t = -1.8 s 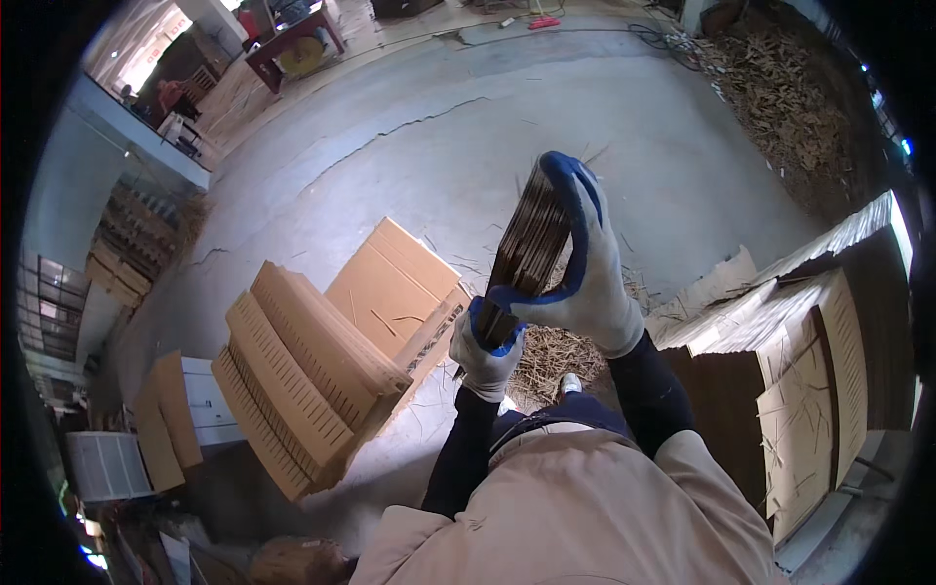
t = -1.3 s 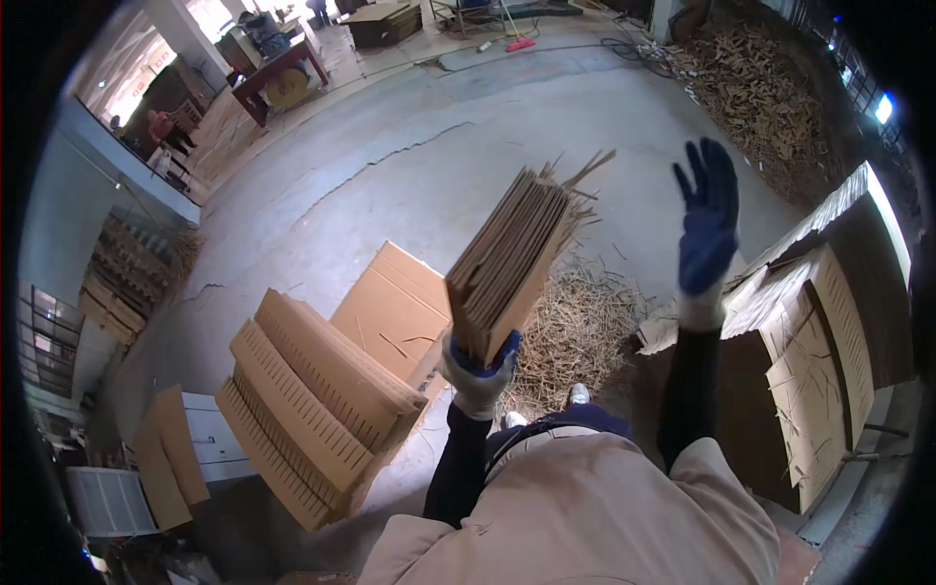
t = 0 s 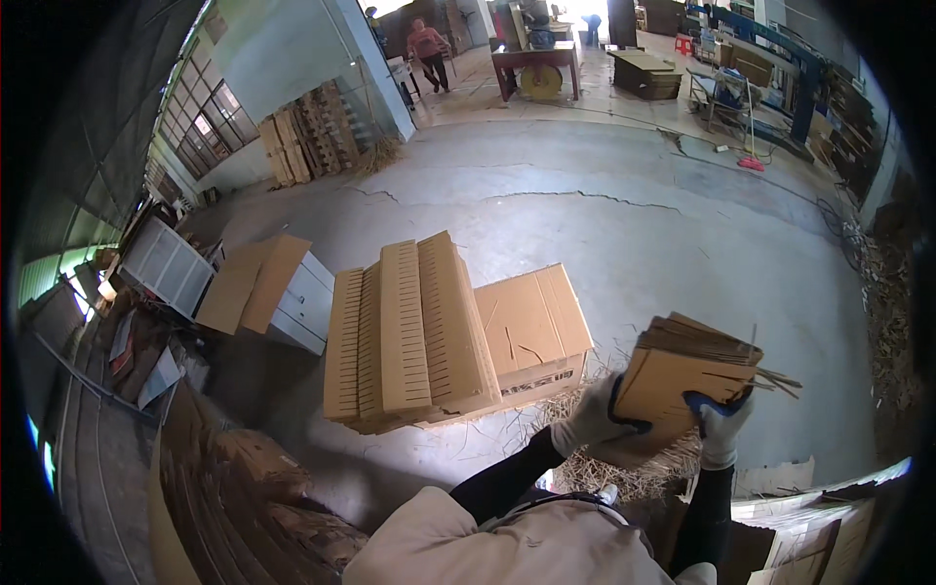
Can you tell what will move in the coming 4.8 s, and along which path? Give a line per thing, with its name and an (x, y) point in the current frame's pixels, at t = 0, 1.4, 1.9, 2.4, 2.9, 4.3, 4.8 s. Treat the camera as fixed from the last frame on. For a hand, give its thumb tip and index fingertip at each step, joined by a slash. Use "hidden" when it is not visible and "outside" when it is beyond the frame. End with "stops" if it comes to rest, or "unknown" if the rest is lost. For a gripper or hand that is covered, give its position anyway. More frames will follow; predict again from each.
stack of slotted cardboard sheets: (676, 388) (785, 571) (797, 548) (786, 548) (840, 544) (690, 415) (714, 416)
left hand: (646, 427)/(637, 370) (771, 547)/(794, 503) (778, 555)/(811, 516) (767, 557)/(794, 526) (809, 477)/(816, 448) (688, 430)/(648, 370) (704, 435)/(680, 385)
right hand: (702, 409)/(729, 369) (793, 551)/(826, 526) (787, 565)/(825, 534) (780, 568)/(810, 545) (868, 494)/(880, 473) (728, 431)/(746, 343) (735, 433)/(757, 350)

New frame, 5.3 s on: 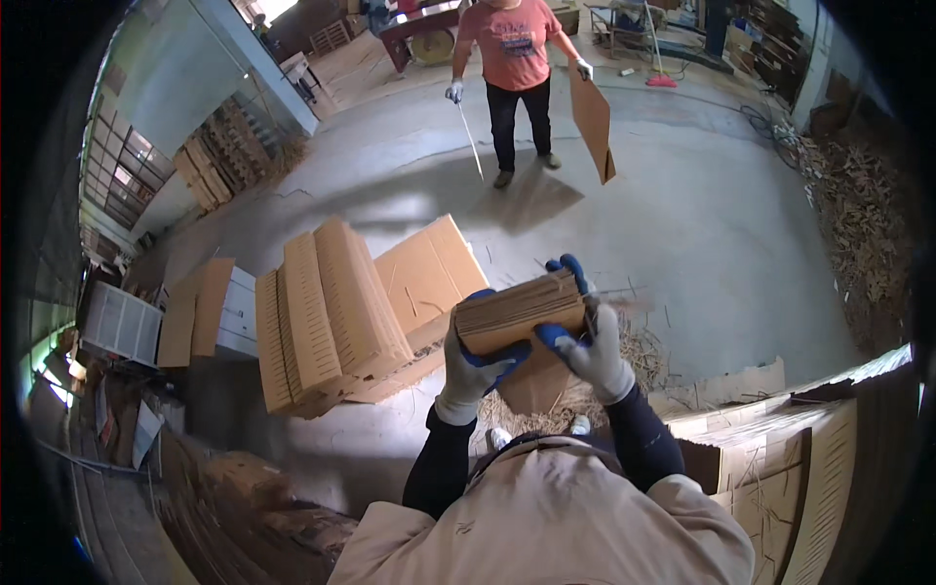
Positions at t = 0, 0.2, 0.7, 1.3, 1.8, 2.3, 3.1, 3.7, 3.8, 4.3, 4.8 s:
stack of slotted cardboard sheets: (524, 325) (489, 325) (465, 333) (483, 352) (510, 349) (519, 356) (524, 362) (520, 378) (515, 380) (505, 377) (498, 366)
left hand: (528, 350)/(487, 295) (501, 353)/(464, 302) (468, 366)/(434, 319) (491, 372)/(452, 338) (519, 377)/(476, 343) (519, 388)/(475, 344) (527, 398)/(481, 349) (520, 407)/(482, 363) (517, 407)/(479, 364) (510, 403)/(469, 359) (470, 401)/(422, 352)
right hand: (538, 335)/(567, 261) (513, 341)/(538, 262) (520, 313)/(511, 274) (558, 283)/(548, 253) (570, 288)/(568, 280) (598, 326)/(550, 291) (586, 323)/(555, 297) (577, 347)/(556, 335) (577, 356)/(554, 340) (566, 354)/(559, 331) (566, 339)/(558, 326)

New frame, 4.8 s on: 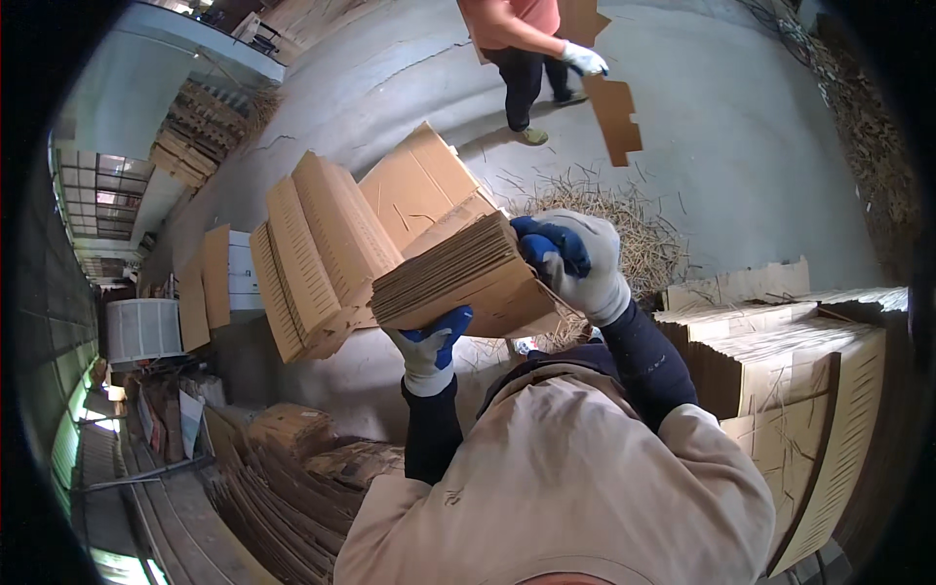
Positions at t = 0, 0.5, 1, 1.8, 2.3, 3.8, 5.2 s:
stack of slotted cardboard sheets: (465, 281) (478, 261) (463, 241) (442, 251) (438, 254) (441, 246) (455, 256)
left hand: (441, 325)/(391, 275) (450, 301)/(389, 253) (452, 280)/(384, 244) (430, 285)/(369, 251) (404, 280)/(362, 247) (409, 270)/(367, 234) (411, 282)/(383, 245)
right hand: (535, 242)/(526, 226) (572, 208)/(557, 200) (593, 206)/(597, 143) (539, 218)/(537, 144) (499, 220)/(483, 190) (499, 273)/(506, 173) (541, 217)/(521, 187)

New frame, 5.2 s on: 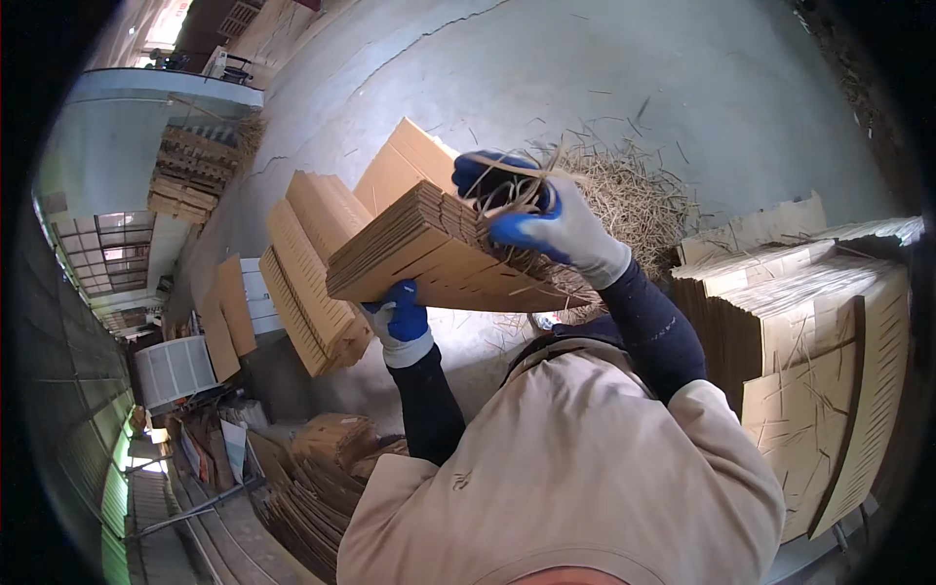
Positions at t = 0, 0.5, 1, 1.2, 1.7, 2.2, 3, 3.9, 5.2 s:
stack of slotted cardboard sheets: (431, 256) (433, 254) (428, 256) (435, 250) (449, 248) (436, 248) (424, 259) (435, 245) (425, 264)
left hand: (399, 287)/(366, 256) (403, 282)/(357, 254) (403, 288)/(354, 263) (410, 288)/(351, 267) (413, 281)/(361, 258) (403, 291)/(356, 262) (368, 281)/(356, 265) (423, 281)/(361, 257) (395, 305)/(344, 291)
right hand: (501, 203)/(479, 175) (547, 204)/(505, 141) (491, 234)/(482, 201) (502, 212)/(498, 194) (564, 153)/(533, 144) (504, 220)/(492, 190) (493, 234)/(467, 197) (531, 167)/(507, 166) (488, 197)/(469, 196)

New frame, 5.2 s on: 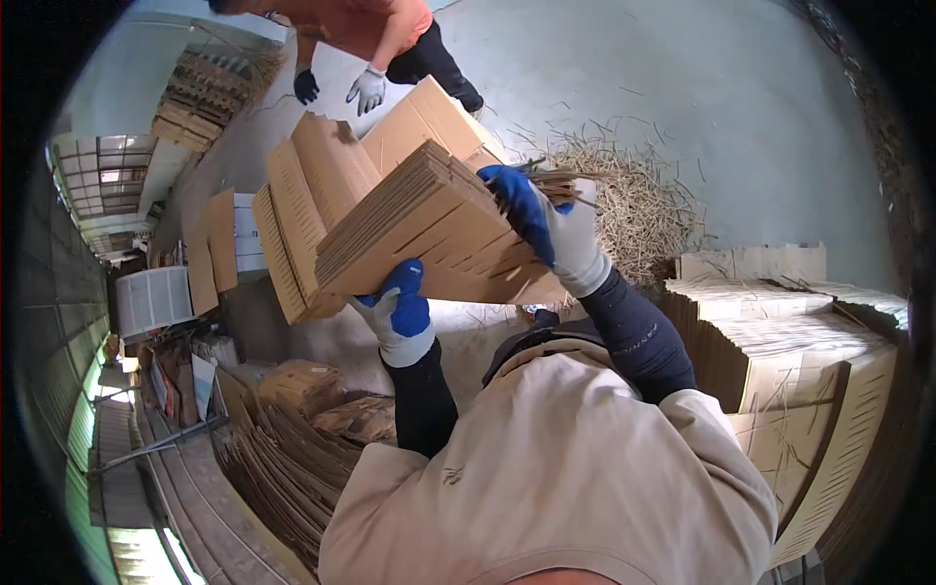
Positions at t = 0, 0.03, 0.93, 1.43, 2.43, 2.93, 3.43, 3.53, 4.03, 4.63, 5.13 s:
stack of slotted cardboard sheets: (431, 237) (433, 237) (439, 224) (437, 221) (418, 230) (407, 243) (487, 203) (492, 188) (560, 153) (555, 145) (562, 154)
left hand: (392, 274)/(339, 251) (391, 277)/(340, 250) (395, 262)/(358, 232) (399, 261)/(371, 237) (386, 272)/(353, 246) (373, 280)/(337, 253) (449, 250)/(396, 170) (455, 241)/(386, 154) (530, 236)/(454, 169) (507, 258)/(459, 195) (513, 264)/(460, 203)
right hand: (514, 180)/(493, 175) (516, 180)/(494, 176) (526, 215)/(504, 161) (520, 182)/(500, 165) (504, 202)/(496, 181) (545, 253)/(528, 152) (534, 246)/(542, 190) (546, 234)/(556, 179) (619, 197)/(626, 153) (690, 182)/(680, 136) (647, 191)/(645, 153)

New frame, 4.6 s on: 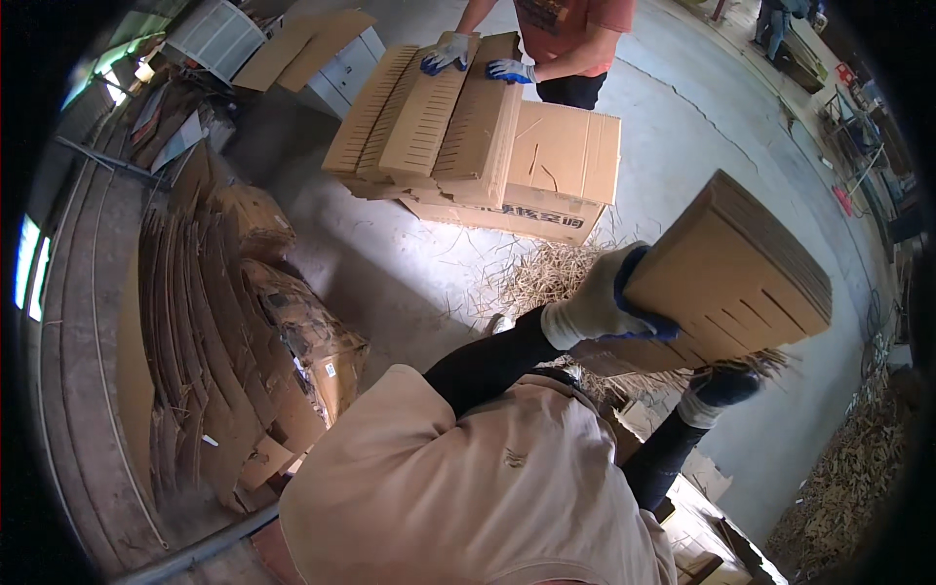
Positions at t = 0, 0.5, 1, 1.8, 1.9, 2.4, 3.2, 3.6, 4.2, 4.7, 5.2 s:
right hand: (743, 377)/(755, 345) (720, 360)/(732, 335) (717, 359)/(733, 338) (723, 364)/(737, 343) (720, 363)/(737, 343) (737, 356)/(745, 329) (736, 360)/(748, 336) (729, 366)/(742, 343) (715, 357)/(737, 338) (723, 358)/(736, 332) (722, 361)/(740, 334)

